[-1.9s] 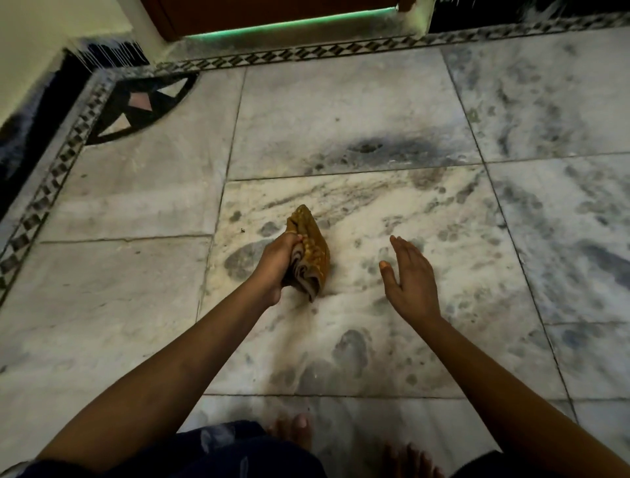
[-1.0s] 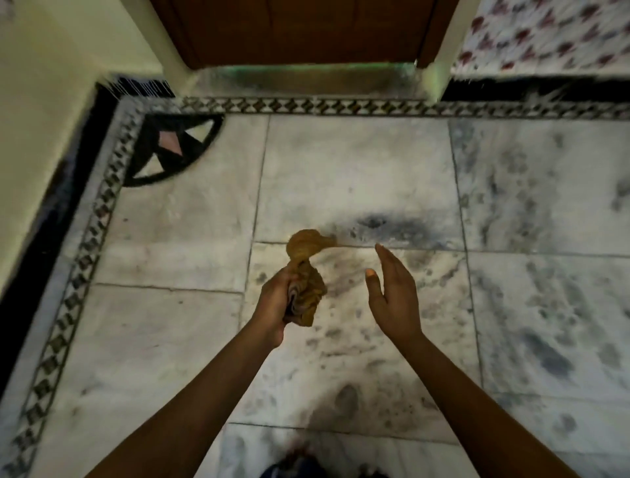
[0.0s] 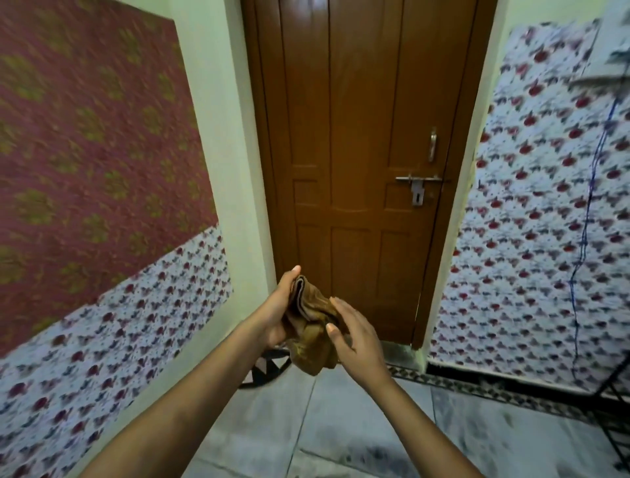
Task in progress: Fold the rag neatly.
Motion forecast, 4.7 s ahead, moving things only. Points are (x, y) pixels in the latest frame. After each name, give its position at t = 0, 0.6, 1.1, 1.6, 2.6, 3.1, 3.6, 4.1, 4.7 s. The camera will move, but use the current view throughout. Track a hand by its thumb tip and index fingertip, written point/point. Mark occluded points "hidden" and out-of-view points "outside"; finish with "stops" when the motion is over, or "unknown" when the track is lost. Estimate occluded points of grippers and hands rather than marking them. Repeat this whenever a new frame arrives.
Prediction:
mustard-brown patterned rag: (312, 327) (256, 310) (292, 359) (330, 346) (328, 384) (308, 322) (332, 383) (307, 365) (326, 380)
left hand: (302, 265)/(324, 299) (250, 287)/(263, 280) (275, 289)/(281, 281) (300, 265)/(297, 267) (272, 284)/(280, 272) (162, 209)/(176, 192) (298, 263)/(319, 262) (321, 266)/(329, 234) (330, 282)/(354, 253)
right hand: (327, 322)/(328, 296) (269, 310)/(273, 277) (307, 303)/(295, 296) (384, 300)/(381, 299) (361, 279)/(350, 280) (504, 266)/(498, 268) (338, 261)/(327, 256) (326, 264)/(320, 267) (318, 273)/(314, 282)

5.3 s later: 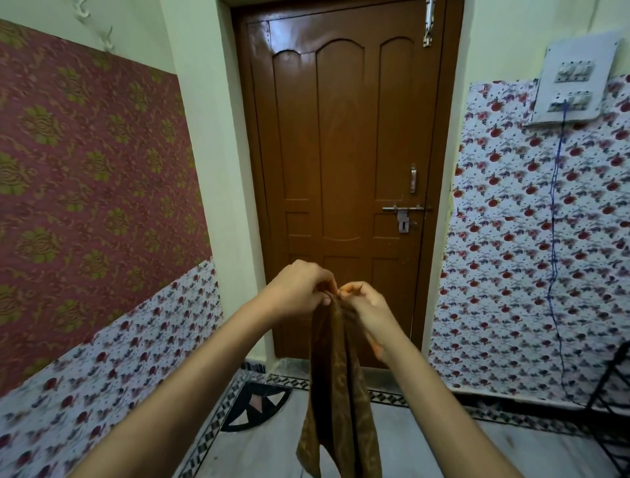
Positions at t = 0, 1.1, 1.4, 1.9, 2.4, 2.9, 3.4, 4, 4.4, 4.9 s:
mustard-brown patterned rag: (339, 389) (333, 358) (333, 328) (321, 351) (328, 330) (356, 385) (349, 380) (319, 331) (339, 360) (345, 379)
left hand: (332, 295)/(339, 289) (310, 261)/(316, 251) (288, 270)/(290, 262) (282, 266)/(288, 259) (268, 272)/(274, 267) (295, 343)/(304, 320) (365, 294)/(367, 290) (276, 244)/(275, 241) (319, 293)/(311, 293) (356, 316)/(354, 305)
right hand: (340, 294)/(336, 294) (335, 333)/(341, 342) (390, 302)/(399, 290) (390, 327)/(396, 332) (395, 304)/(396, 288) (341, 301)/(350, 281) (359, 321)/(362, 312) (406, 326)/(405, 325) (368, 304)/(367, 310) (369, 303)/(362, 295)

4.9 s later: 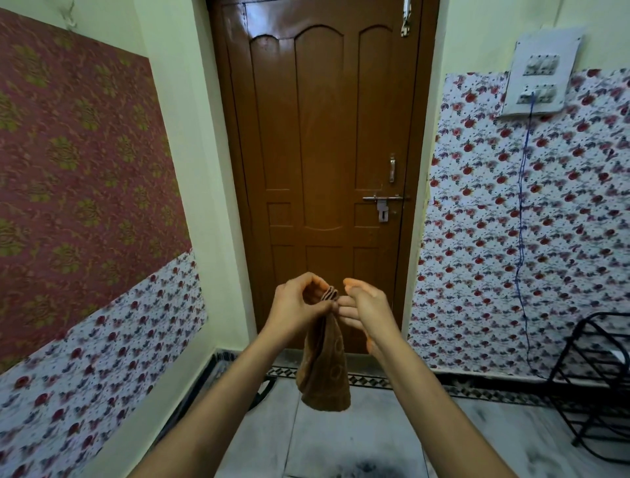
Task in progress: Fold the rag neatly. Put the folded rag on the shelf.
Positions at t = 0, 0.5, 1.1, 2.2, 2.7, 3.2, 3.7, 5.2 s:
mustard-brown patterned rag: (324, 360) (315, 350) (346, 344) (304, 332) (311, 350) (315, 340) (314, 374) outside
left hand: (334, 300)/(332, 289) (299, 270)/(302, 267) (333, 295)/(332, 280) (263, 287)/(267, 287) (316, 316)/(313, 316) (297, 330)/(302, 320) (292, 354)/(293, 343) (629, 349)/(625, 344)
right hand: (347, 287)/(341, 280) (336, 297)/(340, 302) (324, 282)/(334, 254) (356, 306)/(352, 317) (339, 298)/(317, 319) (331, 323)/(323, 336) (330, 347)/(329, 355) outside

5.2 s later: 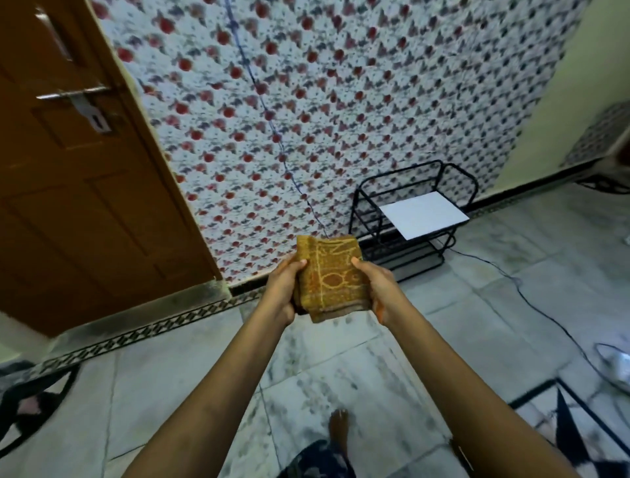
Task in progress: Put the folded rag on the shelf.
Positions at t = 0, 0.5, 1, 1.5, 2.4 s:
mustard-brown patterned rag: (332, 277) (390, 209) (442, 180) (439, 171) (416, 206)
left hand: (305, 260)/(307, 252) (374, 194)/(372, 192) (428, 171)/(426, 169) (427, 164)/(425, 162) (408, 204)/(403, 206)
right hand: (350, 259)/(344, 264) (407, 195)/(403, 199) (456, 168)/(449, 174) (447, 166)/(442, 170) (420, 202)/(420, 204)

